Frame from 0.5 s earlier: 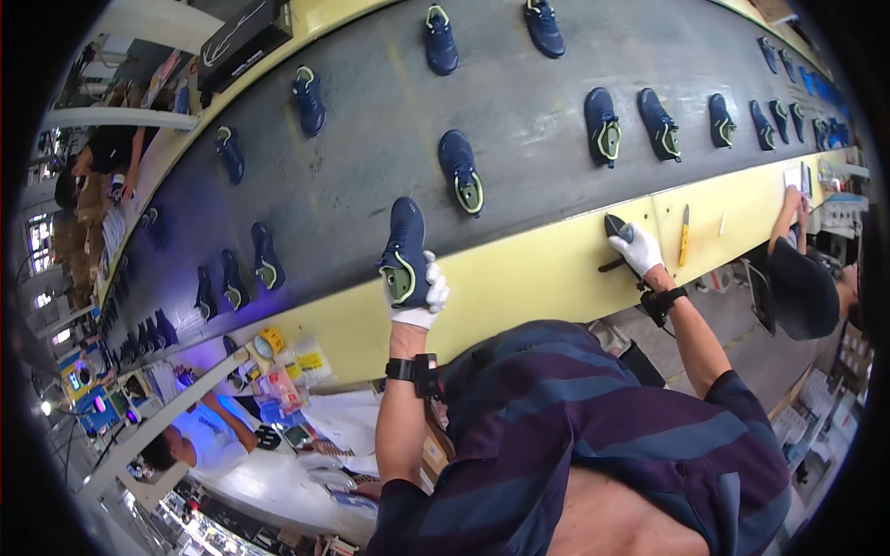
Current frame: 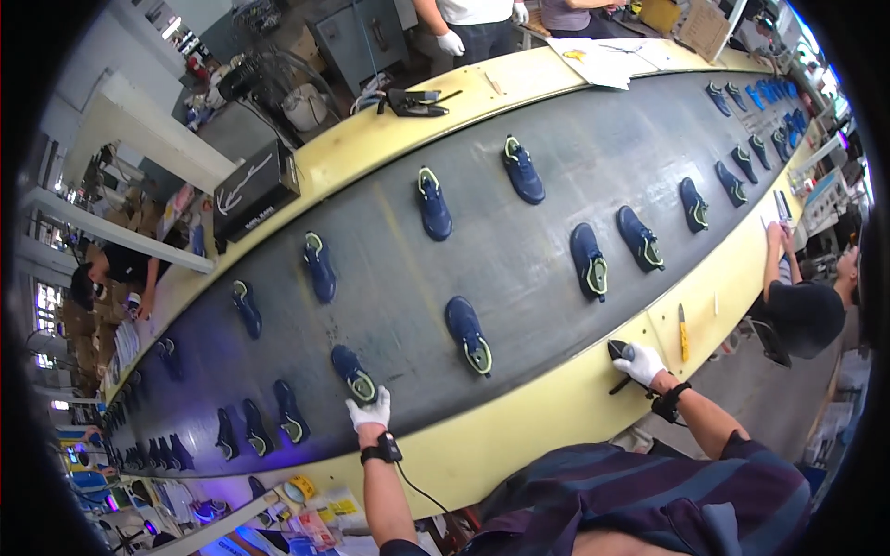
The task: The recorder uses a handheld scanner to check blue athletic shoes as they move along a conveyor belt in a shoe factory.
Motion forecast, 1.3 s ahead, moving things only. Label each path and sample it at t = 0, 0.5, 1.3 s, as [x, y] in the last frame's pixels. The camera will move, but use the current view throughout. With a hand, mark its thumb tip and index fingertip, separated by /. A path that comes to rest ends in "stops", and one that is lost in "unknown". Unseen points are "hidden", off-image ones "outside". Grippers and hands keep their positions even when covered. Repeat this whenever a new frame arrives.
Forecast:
left hand: [343, 401]/[365, 389] [498, 411]/[496, 419] [499, 414]/[474, 397]

